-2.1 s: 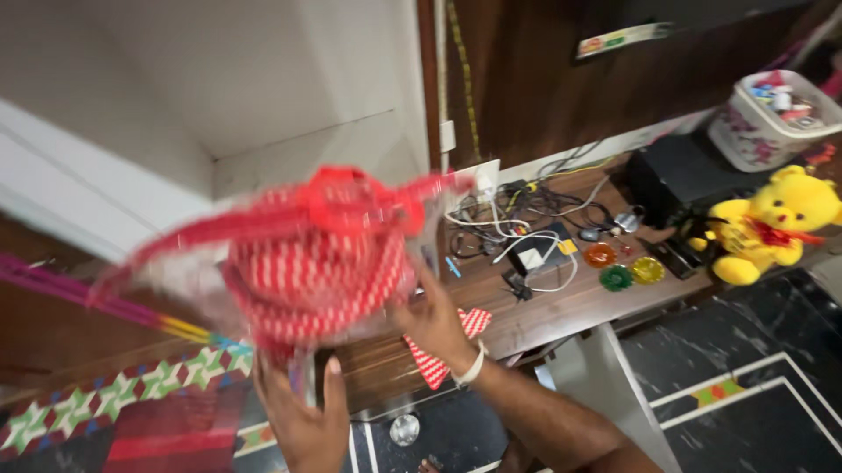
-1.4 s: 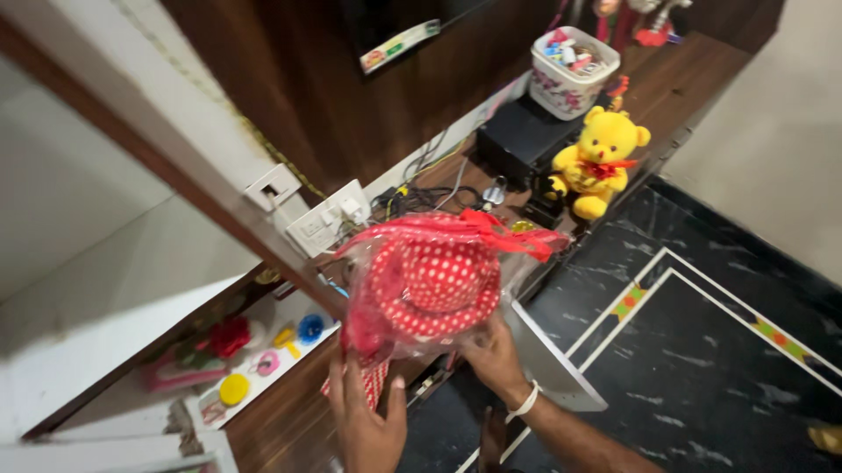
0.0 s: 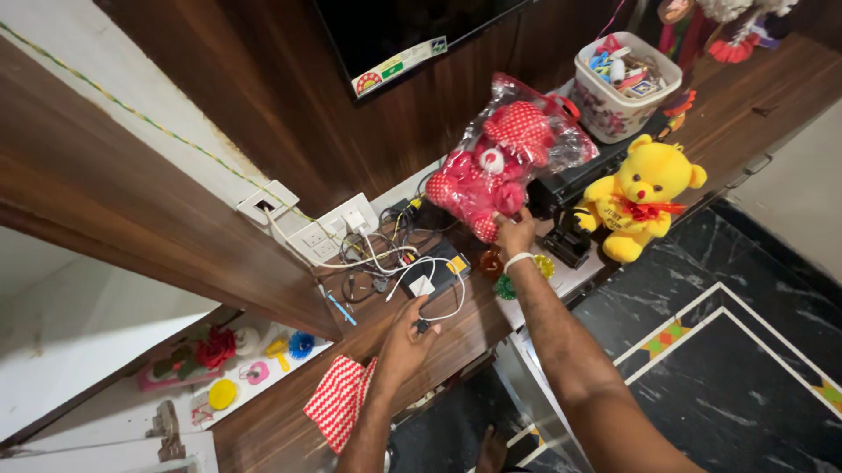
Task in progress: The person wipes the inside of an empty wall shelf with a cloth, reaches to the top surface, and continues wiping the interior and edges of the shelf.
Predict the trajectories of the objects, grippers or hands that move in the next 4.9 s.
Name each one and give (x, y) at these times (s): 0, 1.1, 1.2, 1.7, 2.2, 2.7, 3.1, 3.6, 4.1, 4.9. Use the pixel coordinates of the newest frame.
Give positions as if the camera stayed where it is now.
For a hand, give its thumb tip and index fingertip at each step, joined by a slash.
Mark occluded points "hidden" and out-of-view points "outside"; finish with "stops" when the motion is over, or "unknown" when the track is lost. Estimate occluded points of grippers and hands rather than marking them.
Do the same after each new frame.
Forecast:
red teddy bear in clear plastic bag: (500, 160) (472, 176) stops
red and white zigzag striped cloth: (341, 399) (341, 399) (341, 399) (336, 400) (280, 416) (245, 430) (263, 454) (241, 460) (281, 459) (319, 406)
left hand: (438, 327)/(426, 295) (392, 372)/(375, 344) (374, 384)/(358, 359) (298, 456)/(284, 434) outside/(213, 464) outside outside outside outside outside/(261, 470)
right hand: (494, 213)/(506, 202) (420, 323)/(414, 306) (386, 350)/(378, 343) (328, 420)/(316, 410) (257, 398)/(253, 399) (183, 461)/(177, 446) (181, 456)/(166, 455) (247, 472)/(226, 441) (263, 446)/(238, 450) (301, 415)/(282, 406)

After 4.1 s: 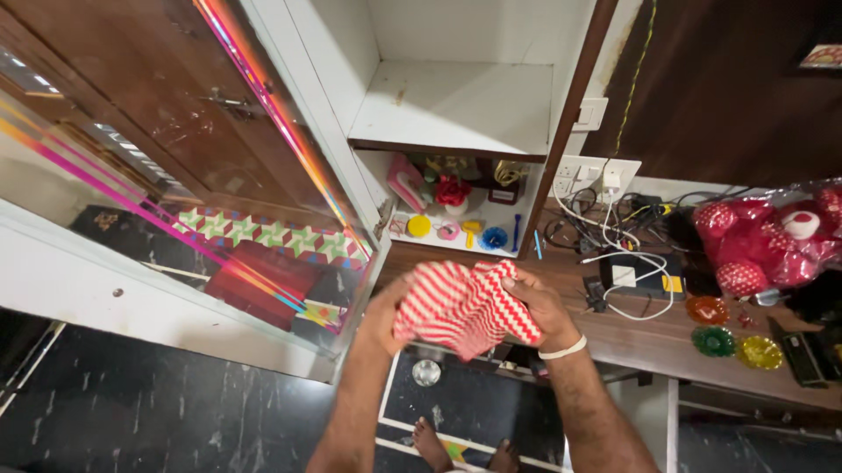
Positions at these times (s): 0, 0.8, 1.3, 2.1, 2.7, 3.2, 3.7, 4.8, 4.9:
red and white zigzag striped cloth: (466, 307) (521, 304) (504, 292) (523, 293) (489, 288) (512, 279) (511, 288) (496, 297) (500, 302)
left hand: (405, 275)/(422, 267) (481, 323)/(471, 299) (450, 296)/(444, 274) (519, 325)/(504, 292) (445, 299)/(434, 276) (516, 303)/(493, 261) (481, 290)/(487, 284) (480, 285)/(479, 267) (493, 290)/(490, 270)
right hand: (508, 283)/(486, 272) (548, 287)/(535, 271) (568, 278)/(554, 274) (540, 277)/(525, 269) (561, 252)/(552, 244) (515, 274)/(512, 235) (522, 270)/(518, 249) (508, 277)/(499, 263) (510, 283)/(499, 261)

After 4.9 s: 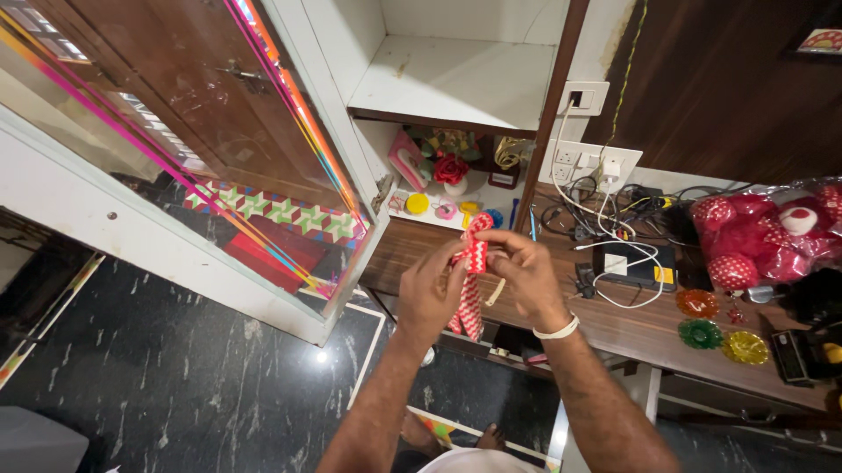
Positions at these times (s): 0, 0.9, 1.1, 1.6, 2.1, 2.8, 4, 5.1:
red and white zigzag striped cloth: (471, 273) (471, 282) (470, 275) (452, 284) (442, 308) (474, 284) (453, 282) (464, 275)
left hand: (464, 260)/(462, 240) (453, 263)/(451, 248) (457, 267)/(457, 252) (429, 264)/(429, 252) (410, 249)/(409, 240) (442, 269)/(443, 249) (419, 265)/(423, 245) (455, 267)/(455, 254)
right hand: (487, 258)/(478, 236) (469, 262)/(475, 257) (470, 260)/(476, 256) (488, 274)/(489, 258) (459, 292)/(450, 286) (479, 264)/(468, 243) (485, 251)/(473, 241) (499, 261)/(507, 208)

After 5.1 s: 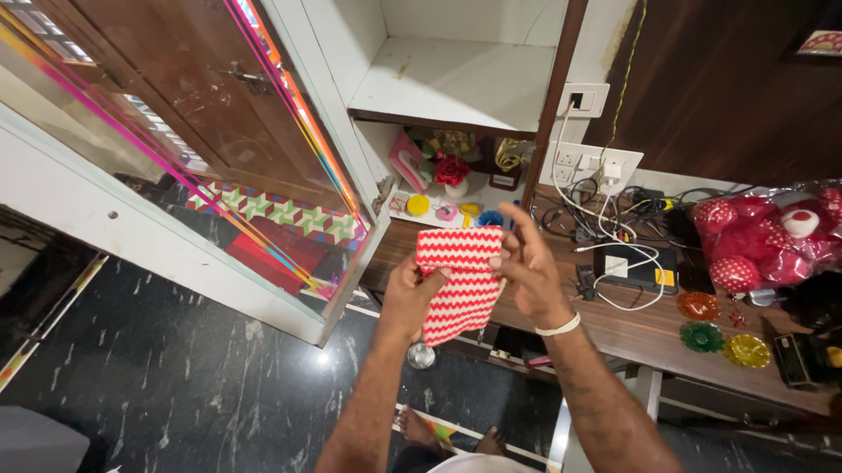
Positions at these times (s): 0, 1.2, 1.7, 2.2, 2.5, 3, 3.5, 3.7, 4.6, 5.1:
red and white zigzag striped cloth: (459, 279) (417, 209) (415, 173) outside outside outside outside outside outside hidden
left hand: (450, 270)/(450, 258) (404, 210)/(400, 177) (404, 176)/(394, 135) (403, 173)/(389, 138) (411, 180)/(407, 153) (462, 105)/(466, 82) (484, 91)/(471, 70) (482, 90)/(471, 71) (480, 90)/(467, 73) (474, 92)/(462, 69)
right hand: (493, 263)/(502, 211) (455, 200)/(451, 154) (442, 186)/(443, 161) (489, 27)/(474, 10) (554, 9)/outside outside (533, 30)/outside outside outside outside

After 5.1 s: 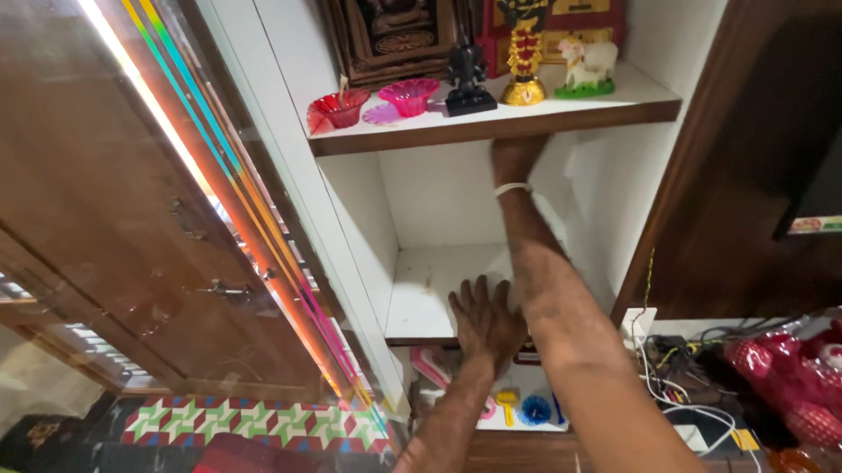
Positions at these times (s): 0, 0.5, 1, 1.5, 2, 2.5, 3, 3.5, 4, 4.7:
red and white zigzag striped cloth: hidden hidden hidden (382, 198) (381, 180) (369, 191) (358, 203) (370, 208) (375, 185) (396, 200)
left hand: (522, 304)/(500, 281) (522, 306)/(500, 281) (529, 311)/(495, 275) (519, 314)/(484, 277) (416, 267)/(389, 242) (415, 232)/(364, 210) (434, 256)/(370, 232) (425, 268)/(369, 247) (412, 284)/(394, 269) (442, 284)/(418, 266)
right hand: (512, 111)/(528, 101) (520, 115)/(533, 110) (415, 135)/(419, 127) (379, 196)/(372, 186) (367, 179)/(367, 149) (393, 216)/(364, 212) (385, 254)/(362, 239) (374, 223)/(369, 203) (382, 185)/(381, 166) (404, 219)/(390, 210)

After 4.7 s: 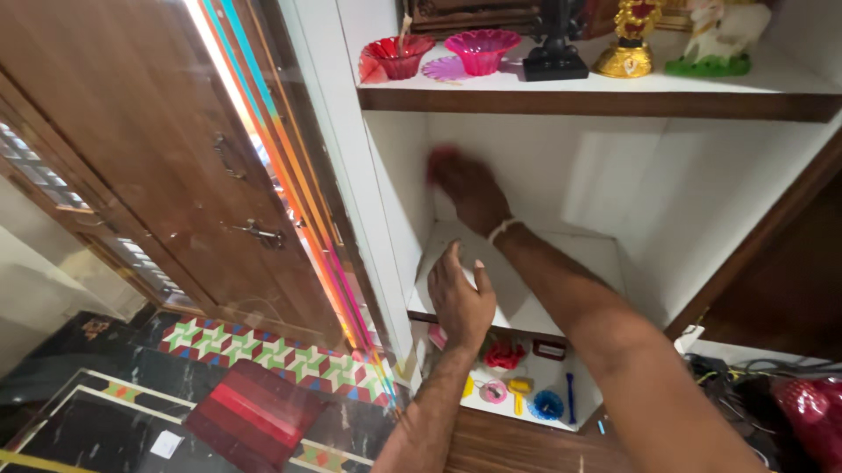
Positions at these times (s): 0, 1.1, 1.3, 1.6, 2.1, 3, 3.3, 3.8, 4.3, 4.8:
red and white zigzag striped cloth: (441, 166) (547, 153) (468, 192) (442, 189) (535, 235) (439, 251) (474, 243) (448, 306) (606, 304) (482, 242)
left hand: (479, 265)/(456, 241) (487, 271)/(482, 263) (485, 275)/(478, 264) (485, 279)/(470, 260) (482, 278)/(478, 264) (470, 357)/(453, 315) (465, 363)/(455, 318) (450, 361)/(459, 355) (489, 291)/(479, 267) (488, 305)/(465, 267)
right hand: (447, 187)/(433, 176) (545, 171)/(536, 162) (466, 198)/(463, 195) (437, 209)/(429, 199) (532, 233)/(534, 236) (459, 244)/(446, 235) (454, 262)/(441, 254) (439, 341)/(419, 325) (591, 323)/(578, 299) (468, 259)/(454, 243)

